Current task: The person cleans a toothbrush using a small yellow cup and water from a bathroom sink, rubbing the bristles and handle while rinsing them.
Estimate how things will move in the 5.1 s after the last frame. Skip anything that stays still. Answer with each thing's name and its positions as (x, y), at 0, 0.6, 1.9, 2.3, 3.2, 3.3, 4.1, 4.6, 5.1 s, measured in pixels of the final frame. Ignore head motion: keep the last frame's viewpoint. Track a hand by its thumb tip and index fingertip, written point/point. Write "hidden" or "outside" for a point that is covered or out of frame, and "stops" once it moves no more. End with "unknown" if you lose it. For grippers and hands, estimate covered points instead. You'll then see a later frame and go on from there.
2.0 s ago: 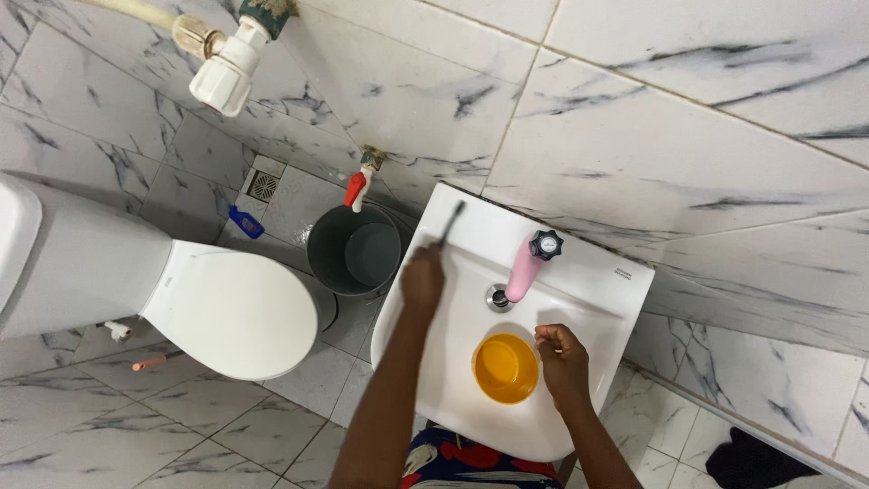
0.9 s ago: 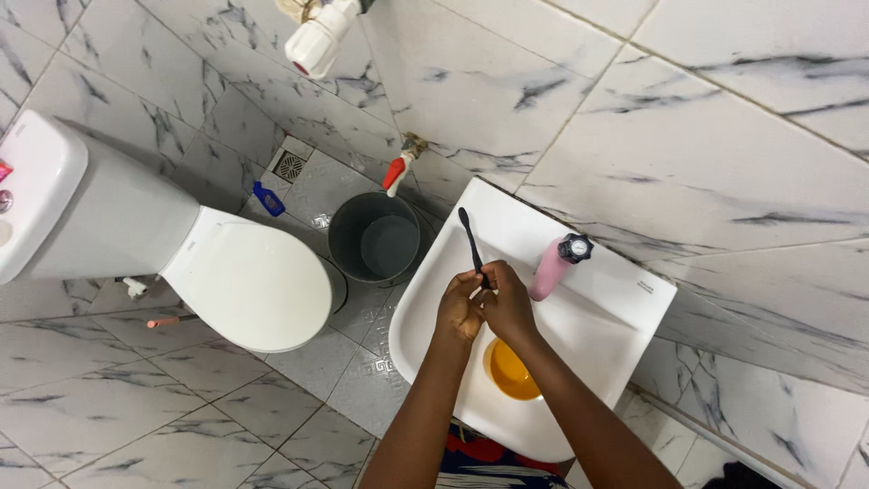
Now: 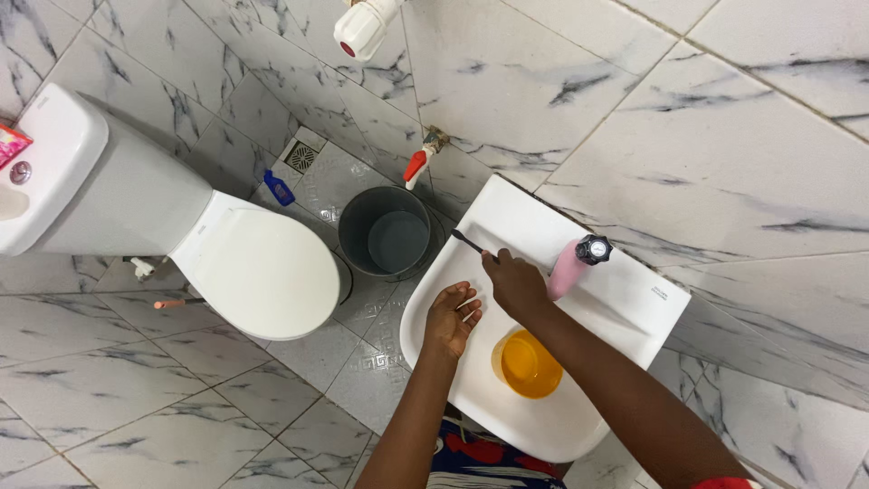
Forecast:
black toothbrush: (479, 250) (475, 257) (482, 237) (451, 280) (470, 268) (483, 277) (449, 327) (536, 341) (555, 330)
left hand: (462, 288)/(467, 286) (453, 298)/(457, 296) (439, 314)/(441, 310) (434, 316)/(433, 310) (412, 307)/(412, 302) (411, 306)/(411, 300) (417, 314)/(419, 309) (520, 400)/(515, 375) (510, 372)/(515, 368)
right hand: (501, 272)/(490, 254) (500, 278)/(489, 262) (496, 270)/(484, 250) (465, 313)/(462, 285) (457, 297)/(464, 278) (463, 301)/(474, 287) (442, 360)/(453, 333) (555, 375)/(546, 347) (579, 354)/(569, 337)

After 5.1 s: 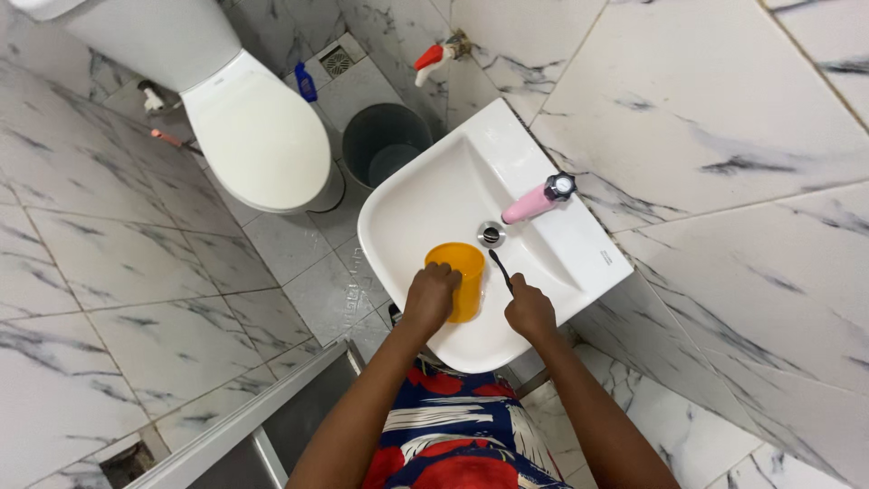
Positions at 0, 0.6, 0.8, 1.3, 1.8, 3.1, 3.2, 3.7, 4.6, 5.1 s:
black toothbrush: (505, 274) (498, 237) (458, 261) (471, 219) (473, 223) (469, 181) (476, 203) (457, 188) (442, 207) (425, 207)
yellow plastic cup: (458, 278) (425, 251) (408, 242) (379, 251) (375, 247) (353, 239) (357, 239) (353, 237) (334, 243) (327, 242)
left hand: (448, 287)/(454, 285) (423, 253)/(428, 251) (406, 262)/(412, 258) (383, 280)/(391, 275) (379, 281)/(387, 272) (362, 273)/(369, 268) (366, 275)/(371, 269) (361, 274)/(368, 269) (348, 276)/(355, 266) (355, 269)/(367, 256)
right hand: (519, 302)/(516, 287) (494, 267)/(498, 242) (468, 278)/(463, 254) (474, 252)/(476, 229) (475, 254)/(476, 232) (475, 214)/(476, 187) (483, 233)/(483, 210) (453, 215)/(455, 206) (454, 224)/(452, 214) (435, 231)/(435, 216)

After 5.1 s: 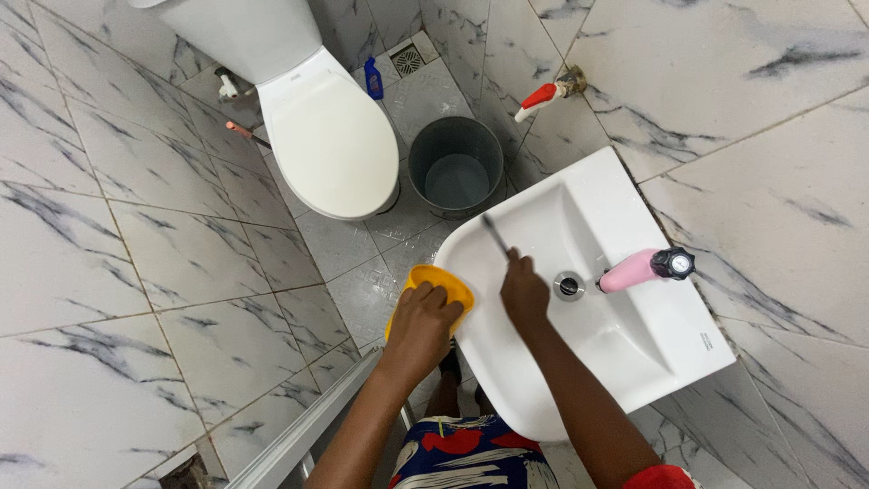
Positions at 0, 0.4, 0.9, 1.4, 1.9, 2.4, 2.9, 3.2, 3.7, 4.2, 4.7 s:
black toothbrush: (501, 243) (471, 268) (486, 244) (475, 255) (502, 231) (497, 234) (488, 244) (516, 229) (509, 249) (494, 237) (460, 257)
yellow plastic cup: (432, 299) (417, 286) (416, 285) (415, 297) (413, 297) (412, 290) (398, 280) (406, 272) (445, 221) (438, 218) (407, 281)
left hand: (446, 322)/(460, 310) (448, 305)/(459, 302) (422, 309)/(436, 296) (423, 323)/(431, 310) (421, 327)/(428, 311) (441, 303)/(452, 297) (426, 296)/(437, 291) (444, 290)/(448, 288) (492, 254)/(487, 255) (470, 241)/(474, 237) (411, 303)/(419, 290)
right hand: (509, 271)/(510, 254) (491, 284)/(488, 262) (498, 273)/(500, 254) (493, 278)/(494, 256) (510, 259)/(514, 240) (505, 265)/(508, 242) (503, 274)/(504, 249) (522, 257)/(527, 234) (510, 258)/(514, 251) (515, 257)/(514, 234) (479, 281)/(480, 257)

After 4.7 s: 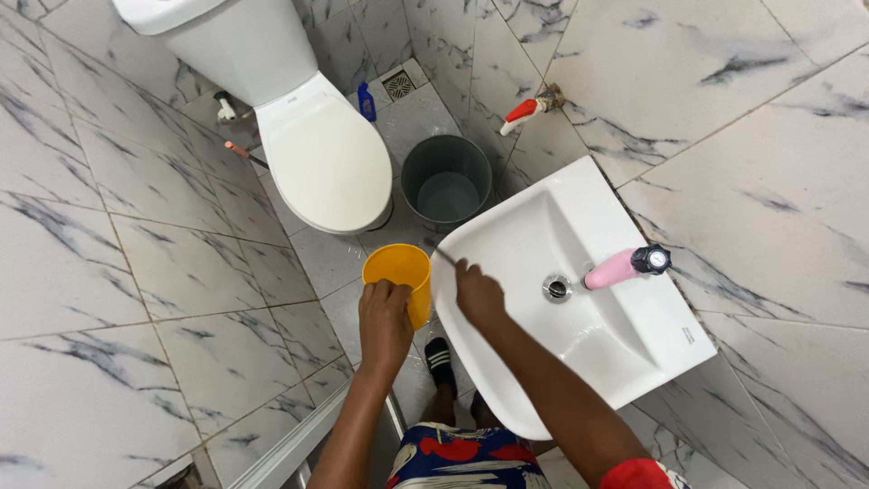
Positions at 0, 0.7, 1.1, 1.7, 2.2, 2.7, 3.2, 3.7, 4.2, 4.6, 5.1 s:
black toothbrush: (452, 261) (612, 239) (624, 226) (615, 242) (622, 262) (613, 354) (615, 374) (642, 364) (663, 339) (663, 342) (679, 349)
yellow plastic cup: (399, 280) (530, 277) (564, 266) (568, 272) stops
left hand: (404, 302)/(411, 289) (513, 311)/(523, 306) (534, 299)/(544, 296) (544, 347)/(550, 328) (544, 378)/(541, 365) (527, 378)/(530, 374) (511, 398)/(517, 395) (517, 394)/(525, 391) (566, 418)/(572, 413) (572, 426)/(578, 419) (575, 427)/(581, 421)
right hand: (471, 283)/(471, 260) (611, 268)/(633, 260) (626, 256)/(657, 242) (665, 257)/(641, 244) (653, 289)/(652, 258) (610, 388)/(619, 364) (614, 409)/(619, 390) (641, 399)/(652, 372) (682, 376)/(674, 345) (684, 373)/(673, 344) (697, 391)/(679, 356)

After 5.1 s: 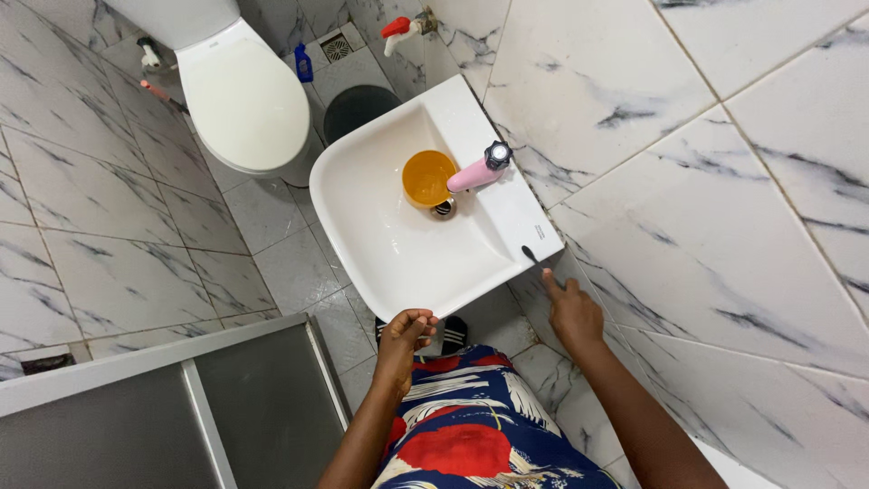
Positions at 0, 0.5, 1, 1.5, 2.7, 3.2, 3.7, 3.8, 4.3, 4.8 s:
black toothbrush: (542, 268) (517, 276) (509, 264) (500, 249) (509, 257) (510, 253) (505, 234) (502, 252) (497, 251) (489, 238)
left hand: (425, 319)/(433, 317) (421, 319)/(428, 317) (413, 321)/(420, 319) (419, 318)/(428, 315) (435, 302)/(443, 301) (437, 301)/(446, 301) (437, 300)/(445, 299) (437, 300)/(444, 299) (428, 300)/(437, 297) (424, 300)/(433, 298)
right hand: (555, 305)/(542, 274) (526, 295)/(527, 286) (525, 282)/(529, 282) (513, 254)/(523, 265) (511, 291)/(519, 265) (519, 289)/(520, 263) (521, 271)/(517, 245) (525, 279)/(513, 257) (504, 265)/(510, 266) (496, 241)/(499, 239)

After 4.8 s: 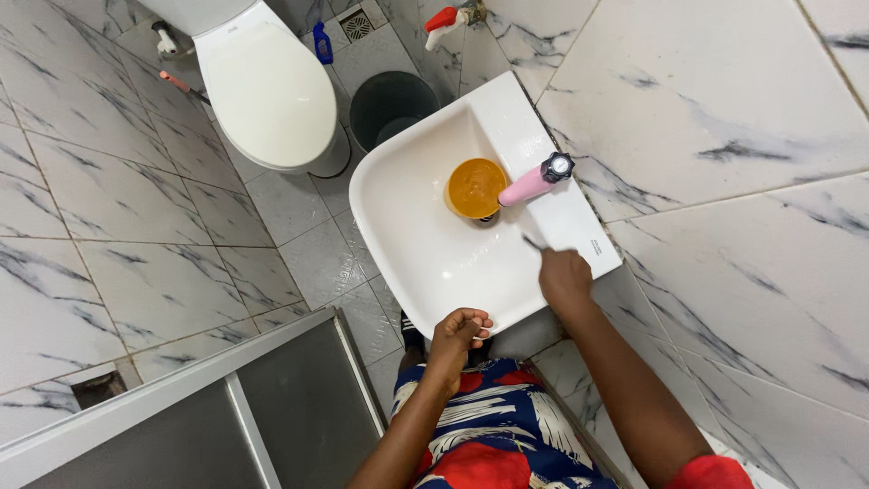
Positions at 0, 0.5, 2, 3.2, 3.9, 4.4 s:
black toothbrush: (539, 247) (530, 232) (543, 236) (534, 231) (531, 212) (527, 218)
pink faucet with black knob: (535, 181) (535, 181) (550, 168) (534, 169) stops
left hand: (479, 320)/(488, 318) (473, 319)/(483, 317) (561, 185)/(549, 160) (487, 222)/(482, 205) (465, 230)/(459, 218) (457, 197)/(443, 184)
right hand: (547, 252)/(549, 248) (542, 240)/(541, 234) (544, 245)/(542, 235) (552, 249)/(547, 234) (547, 239)/(550, 223) (538, 244)/(542, 237)

